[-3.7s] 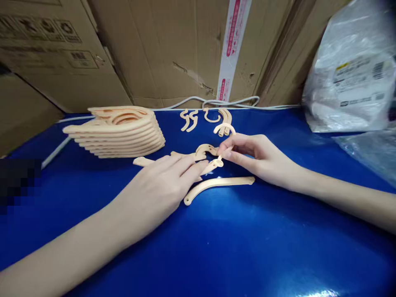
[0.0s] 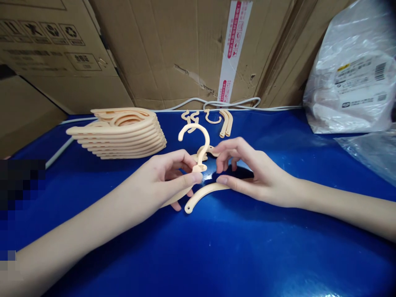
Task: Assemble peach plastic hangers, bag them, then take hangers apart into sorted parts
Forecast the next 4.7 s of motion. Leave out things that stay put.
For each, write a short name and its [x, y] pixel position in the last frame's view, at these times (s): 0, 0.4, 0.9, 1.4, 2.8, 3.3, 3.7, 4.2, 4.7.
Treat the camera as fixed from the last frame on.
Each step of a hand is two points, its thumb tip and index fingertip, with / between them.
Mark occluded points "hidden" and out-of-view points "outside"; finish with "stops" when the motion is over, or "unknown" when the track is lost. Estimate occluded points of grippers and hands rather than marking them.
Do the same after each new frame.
peach plastic hanger hook: [205, 136] [199, 139] [200, 139] [196, 141] [201, 141] [202, 142] [204, 144] [205, 144] [207, 146]
long peach hanger arm: [171, 198] [165, 203] [162, 201] [159, 202] [164, 203] [166, 202] [165, 202] [167, 201] [169, 202]
long peach hanger arm: [215, 187] [212, 184] [225, 174] [228, 173] [219, 180] [219, 181] [220, 181] [221, 180] [228, 180]
left hand: [207, 174]/[202, 177] [207, 176]/[204, 169] [208, 169]/[206, 169] [202, 163]/[203, 165] [206, 170]/[208, 166] [204, 171]/[211, 168] [207, 173]/[210, 177] stops
right hand: [219, 180]/[209, 157] [216, 184]/[212, 183] [229, 168]/[219, 170] [220, 181]/[216, 174] [219, 184]/[212, 177] [220, 187]/[210, 179] [220, 186]/[209, 180] [221, 184]/[210, 180] [223, 185]/[212, 183]

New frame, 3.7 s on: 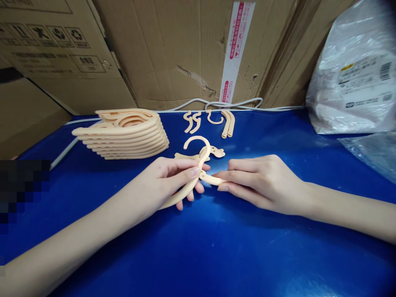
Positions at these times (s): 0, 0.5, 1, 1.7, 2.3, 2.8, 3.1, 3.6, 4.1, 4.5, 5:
peach plastic hanger hook: [207, 144] [208, 144] [210, 147] [220, 157] [225, 166] [219, 168] [222, 174] [225, 141] [227, 144] [228, 147] [229, 148]
long peach hanger arm: [169, 202] [171, 201] [173, 201] [176, 195] [172, 194] [171, 195] [179, 196] [213, 191] [225, 180] [231, 178] [234, 175]
long peach hanger arm: [223, 181] [224, 180] [232, 181] [235, 182] [236, 167] [227, 164] [225, 158] [231, 135] [233, 140] [232, 143] [233, 144]
wavy peach hanger end piece: [210, 149] [210, 149] [210, 149] [210, 149] [210, 149] [210, 149] [210, 149] [210, 149] [210, 149] [210, 149] [199, 154]
left hand: [211, 173]/[213, 177] [210, 173]/[212, 177] [210, 174]/[214, 179] [212, 193]/[195, 200] [214, 200]/[196, 204] [214, 199]/[203, 199] [215, 203]/[215, 188] [210, 195]/[205, 194] [205, 181]/[209, 178] [207, 185]/[214, 174] [209, 180]/[202, 160]
right hand: [223, 186]/[212, 180] [224, 185]/[212, 181] [226, 185]/[215, 183] [227, 190]/[222, 185] [227, 195]/[217, 151] [229, 178]/[218, 157] [226, 180]/[221, 175] [237, 153]/[240, 152] [239, 148]/[233, 138] [240, 149]/[231, 143] [238, 149]/[231, 145]

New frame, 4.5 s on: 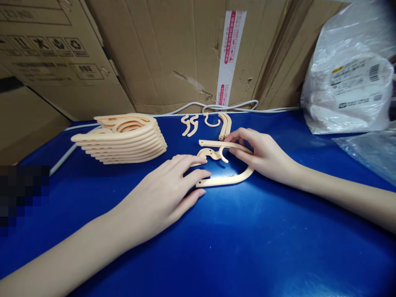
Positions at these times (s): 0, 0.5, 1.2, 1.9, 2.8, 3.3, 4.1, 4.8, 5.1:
long peach hanger arm: [228, 180] [231, 177] [229, 176] [218, 184] [219, 177] stops
wavy peach hanger end piece: [200, 158] [194, 162] [184, 169] [184, 165] [188, 174] [190, 179] [194, 181] [195, 189] [194, 186]
wavy peach hanger end piece: [203, 152] [195, 157] [187, 165] stops
left hand: [203, 188]/[210, 176] [204, 182]/[199, 163] [183, 172]/[184, 168] [170, 163]/[181, 166] [193, 170]/[189, 186] [207, 185]/[190, 195] [201, 181]/[189, 187] [200, 188]/[186, 192] [200, 184]/[186, 188]
right hand: [236, 151]/[227, 146] [234, 151]/[228, 147] [228, 153]/[222, 151] [220, 189]/[221, 184] [220, 183]/[214, 176] [220, 184]/[214, 175] [221, 185]/[221, 182] [220, 189]/[224, 188] [220, 187]/[222, 186]

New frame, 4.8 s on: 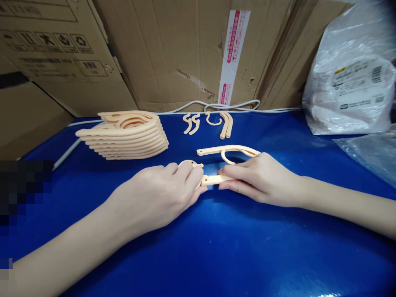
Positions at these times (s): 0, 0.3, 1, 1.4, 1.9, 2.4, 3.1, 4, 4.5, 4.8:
peach plastic hanger hook: [225, 153] [226, 150] [226, 152] [225, 152] [224, 152] [225, 146] [220, 140] [219, 155] [221, 146] [223, 144]
long peach hanger arm: [222, 179] [222, 176] [221, 180] [221, 179] [222, 181] [220, 174] [228, 167] [230, 184] [227, 184] [226, 184]
long peach hanger arm: [231, 148] [231, 146] [231, 147] [230, 146] [229, 145] [229, 141] [224, 138] [221, 150] [226, 143] [229, 140]
wavy peach hanger end piece: [197, 185] [196, 182] [194, 187] [194, 189] [195, 190] [193, 183] [187, 176] [196, 191] [202, 167] [207, 169]
left hand: [201, 183]/[187, 187] [202, 180]/[188, 183] [202, 180]/[186, 188] [199, 181]/[186, 190] [202, 184]/[186, 194] [201, 175]/[188, 184] [193, 170]/[178, 180] [200, 191]/[193, 198] [192, 183]/[203, 186] [189, 181]/[202, 186]
right hand: [221, 185]/[224, 184] [221, 183]/[223, 183] [220, 185]/[222, 186] [221, 186]/[222, 186] [220, 187]/[219, 184] [220, 181]/[211, 173] [241, 134]/[240, 131] [229, 152]/[232, 154] [234, 150]/[237, 148] [237, 149]/[240, 146]

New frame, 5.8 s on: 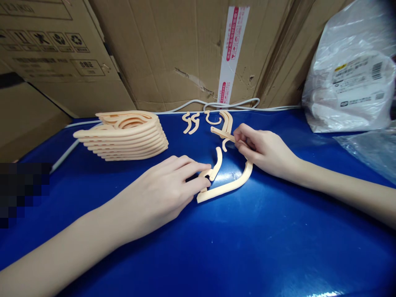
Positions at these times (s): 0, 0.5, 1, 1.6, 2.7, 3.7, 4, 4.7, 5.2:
peach plastic hanger hook: [225, 142] [226, 142] [225, 143] [222, 144] [219, 151] [216, 172] [215, 171] [222, 177] [237, 190]
long peach hanger arm: [229, 187] [229, 189] [228, 190] [228, 188] [229, 190] [229, 193] [228, 195] [235, 200] [227, 223]
long peach hanger arm: [231, 139] [232, 139] [231, 139] [229, 141] [224, 147] [223, 165] [221, 167] [239, 174] [241, 186]
wavy peach hanger end piece: [212, 175] [214, 178] [216, 179] [220, 185] [216, 185] [219, 186] [218, 187] [219, 187] [216, 195]
wavy peach hanger end piece: [186, 162] [186, 162] [186, 162] [186, 162] [186, 162] [186, 162] [186, 164] [184, 167] [197, 157]
left hand: [192, 182]/[203, 190] [203, 188]/[212, 187] [211, 198]/[214, 186] [207, 195]/[216, 192] [203, 192]/[214, 192] [202, 189]/[214, 186] [202, 191]/[214, 189] [211, 192]/[223, 189] [207, 204]/[221, 204]
right hand: [240, 146]/[239, 145] [240, 148]/[239, 146] [240, 148]/[238, 146] [236, 149]/[235, 146] [232, 153]/[233, 153] [228, 169]/[224, 166] [227, 171]/[222, 167] [192, 161]/[178, 170] [195, 160]/[196, 157]

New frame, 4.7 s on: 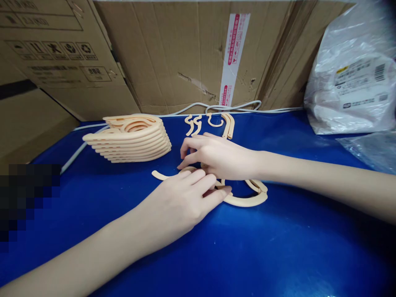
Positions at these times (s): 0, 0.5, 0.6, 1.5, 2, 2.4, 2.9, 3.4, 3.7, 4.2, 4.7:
peach plastic hanger hook: [224, 179] [239, 192] [236, 199] [210, 197] [194, 185] stops
long peach hanger arm: [237, 201] [229, 224] [222, 233] [178, 205] [187, 164] [194, 159] [194, 157] [200, 155] [201, 154] [202, 156] [205, 160]
long peach hanger arm: [241, 176] [242, 187] [243, 197] [214, 208] [199, 200] [199, 200] [199, 200] [202, 200] [201, 198] [200, 191] [199, 192]
wavy peach hanger end piece: [222, 189] [218, 197] [215, 195] [195, 178] [200, 165] [199, 163] [198, 161] [200, 162] [201, 162] [203, 162] [199, 167]
wavy peach hanger end piece: [187, 169] [200, 159] [206, 158] [229, 165] [230, 161] [231, 160] [230, 168] [246, 170] [241, 165] [246, 164] [247, 168]
left hand: [214, 194]/[225, 190] [210, 205]/[223, 206] [213, 206]/[218, 209] [196, 182]/[204, 178] [183, 169]/[199, 169] [185, 168]/[196, 168] [184, 166]/[191, 169] [207, 182]/[208, 175] [214, 200]/[211, 178] [210, 191]/[203, 194] [191, 169]/[208, 165]
right hand: [195, 163]/[181, 171] [198, 162]/[198, 159] [204, 162]/[203, 157] [237, 166]/[229, 166] [241, 187]/[233, 184] [255, 154]/[242, 163] [247, 178]/[240, 179] [233, 181]/[242, 176] [236, 172]/[230, 170] [239, 169]/[242, 169] [239, 172]/[243, 172]

